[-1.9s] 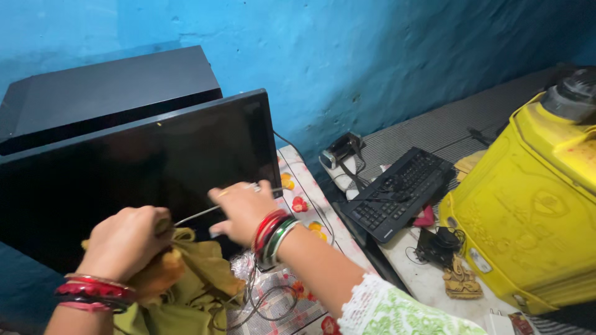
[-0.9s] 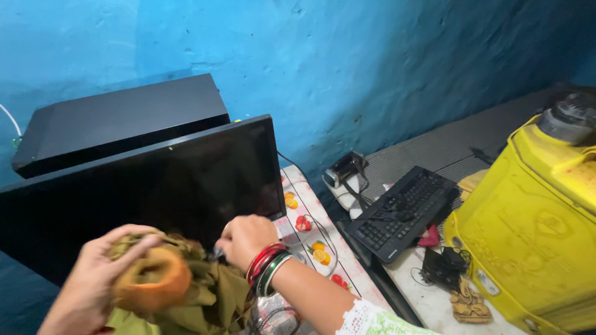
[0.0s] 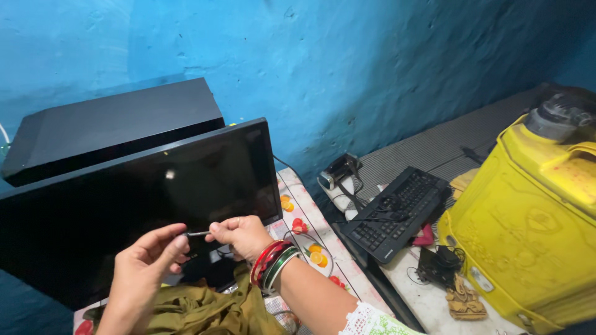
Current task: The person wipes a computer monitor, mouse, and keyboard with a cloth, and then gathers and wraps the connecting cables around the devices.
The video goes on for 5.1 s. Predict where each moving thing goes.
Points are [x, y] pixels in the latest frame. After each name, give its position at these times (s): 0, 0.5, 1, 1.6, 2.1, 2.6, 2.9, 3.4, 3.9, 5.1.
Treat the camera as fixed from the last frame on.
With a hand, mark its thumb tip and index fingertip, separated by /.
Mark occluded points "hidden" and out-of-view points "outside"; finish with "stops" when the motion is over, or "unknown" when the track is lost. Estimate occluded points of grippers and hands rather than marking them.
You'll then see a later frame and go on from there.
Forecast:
dark olive cloth with orange patches: [200, 310] [200, 310] [201, 311] [183, 322] outside outside outside [171, 332] [133, 323] [320, 180]
left hand: [181, 241]/[182, 228] [174, 233]/[183, 234] [212, 319]/[184, 283] [120, 304]/[120, 279] [132, 276]/[158, 250] [175, 313]/[164, 325] [86, 309]/[93, 313] [142, 296]/[130, 287] [106, 322]/[101, 300] [318, 223]/[291, 161]
right hand: [212, 226]/[209, 238] [201, 266]/[203, 266] [245, 245]/[252, 247] [209, 245]/[220, 234] [198, 190]/[138, 219] [141, 255]/[137, 277] [181, 228]/[178, 252] [193, 251]/[191, 259] [184, 274]/[195, 258] [340, 186]/[347, 172]

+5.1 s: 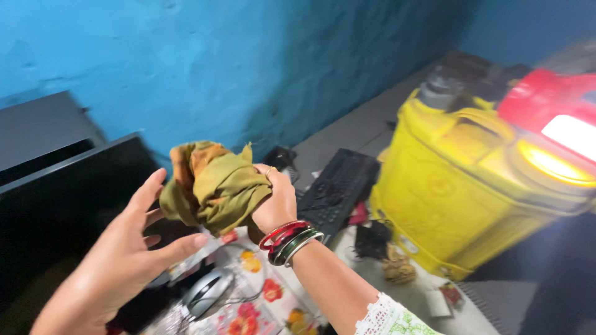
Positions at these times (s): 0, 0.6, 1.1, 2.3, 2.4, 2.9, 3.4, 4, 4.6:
dark olive cloth with orange patches: [214, 186] [339, 197] [362, 208] stops
left hand: [204, 237]/[171, 173] [338, 205]/[319, 188] [298, 193]/[301, 192] [77, 325]/[62, 319] [76, 325]/[72, 322] outside/[18, 323] outside/[25, 320] [100, 326]/[101, 311] outside
right hand: [243, 188]/[250, 171] [353, 184]/[358, 175] [320, 190]/[318, 184] [70, 288]/[35, 332] [58, 289]/outside outside [18, 318]/outside [115, 288]/[81, 319] [205, 307]/[204, 308]

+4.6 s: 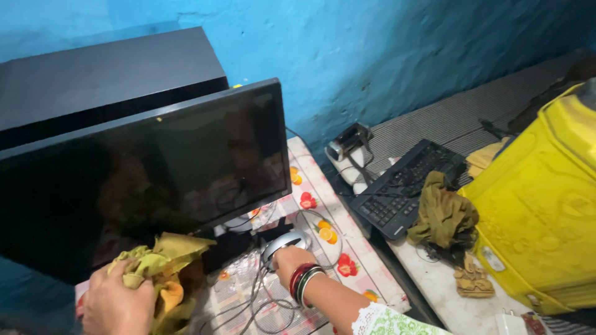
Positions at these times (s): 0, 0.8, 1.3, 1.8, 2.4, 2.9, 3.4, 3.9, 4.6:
light yellow-green cloth: [168, 274] [196, 280] [187, 292] [199, 283] [188, 277] [182, 285] [182, 281] [205, 293] [174, 279]
left hand: [147, 280]/[133, 260] [188, 273]/[170, 253] [156, 241]/[182, 256] [170, 259]/[177, 240] [157, 236]/[182, 224] [133, 230]/[154, 236] [149, 228]/[159, 232] [191, 251]/[188, 241] [79, 259]/[105, 262]
right hand: [281, 269]/[280, 269] [256, 264]/[259, 262] [190, 286]/[188, 274] [185, 227]/[196, 217] [201, 212]/[201, 242] [185, 228]/[161, 258] [194, 226]/[169, 253] [178, 236]/[186, 231] [213, 206]/[210, 214]

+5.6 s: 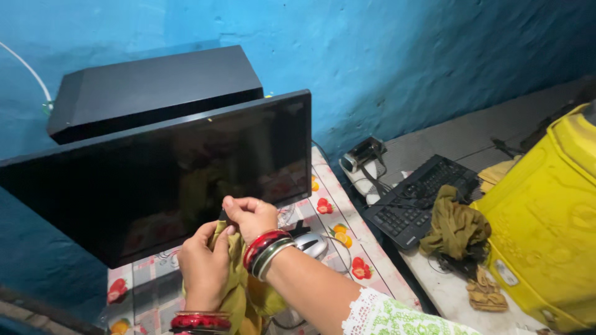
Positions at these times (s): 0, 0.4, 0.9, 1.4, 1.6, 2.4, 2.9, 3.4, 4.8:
light yellow-green cloth: [237, 279] [227, 271] [231, 284] [238, 286] [229, 283] [231, 277] [242, 281] [224, 273] [234, 271]
left hand: [230, 228]/[224, 223] [208, 270]/[208, 261] [196, 243]/[199, 226] [206, 234]/[209, 221] [181, 244]/[183, 234] [183, 236]/[187, 226] [210, 231]/[216, 215] [181, 230]/[184, 219] [207, 213]/[212, 206]
right hand: [227, 200]/[227, 207] [264, 151]/[262, 161] [241, 218]/[247, 211] [222, 212]/[234, 223] [236, 202]/[244, 222] [235, 203]/[246, 225] [233, 222]/[242, 227] [250, 196]/[255, 216] [242, 214]/[255, 181]

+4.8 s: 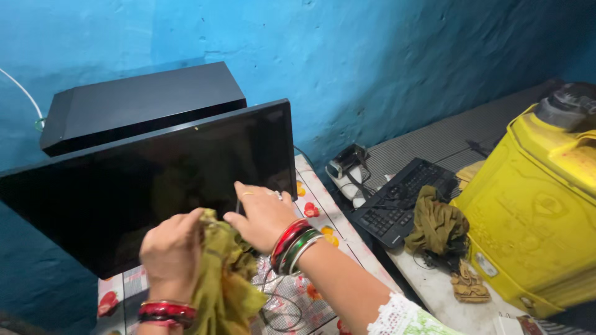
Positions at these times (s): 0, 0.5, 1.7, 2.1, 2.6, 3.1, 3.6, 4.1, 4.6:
light yellow-green cloth: [223, 274] [232, 289] [232, 284] [220, 270] [231, 266] [232, 269] [216, 280] [233, 273] [219, 270]
silver wired computer mouse: [306, 244] [306, 244] hidden [270, 240] [265, 245] [260, 250] [243, 256] [297, 269] [265, 296]
left hand: [195, 219]/[200, 212] [212, 226]/[217, 212] [215, 217]/[217, 206] [185, 239]/[185, 233] [213, 225]/[213, 214] [217, 222]/[214, 215] [228, 259]/[218, 250] [220, 240]/[230, 232] [249, 254]/[264, 255]
right hand: [229, 218]/[241, 187] [227, 225]/[225, 214] [225, 213]/[234, 220] [257, 174]/[261, 192] [224, 224]/[234, 215] [221, 184]/[232, 212] [238, 152]/[240, 186] [232, 132]/[231, 171] [233, 119]/[215, 149]

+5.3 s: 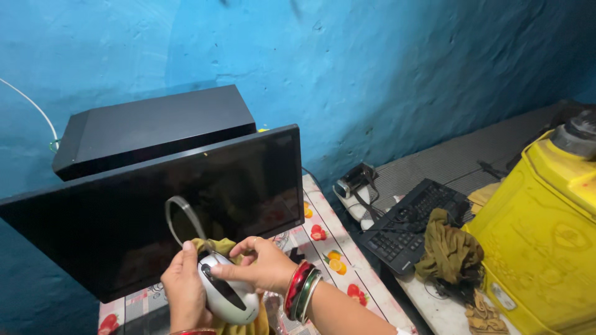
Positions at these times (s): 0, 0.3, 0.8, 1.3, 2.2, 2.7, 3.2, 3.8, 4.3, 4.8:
light yellow-green cloth: [233, 302] [231, 305] [215, 307] [221, 316] [221, 307] [199, 254] [248, 267] [276, 261] [259, 239] [243, 262]
silver wired computer mouse: [227, 288] [238, 276] [246, 282] [233, 296] [230, 253] [246, 247] [255, 244] hidden hidden [273, 246]
left hand: [187, 242]/[206, 244] [183, 239]/[210, 253] [214, 243]/[218, 245] [237, 280]/[231, 280] [221, 239]/[232, 249] [126, 208]/[159, 213] [238, 201]/[245, 198] [274, 209]/[269, 203] [299, 250]/[296, 230] [239, 213]/[240, 225]
right hand: [219, 268]/[233, 262] [221, 270]/[236, 255] [250, 239]/[235, 260] [274, 230]/[267, 238] [238, 224]/[219, 236] [255, 216]/[223, 227] [261, 207]/[228, 222] [291, 199]/[243, 218] [307, 215]/[262, 225] [281, 218]/[257, 229]

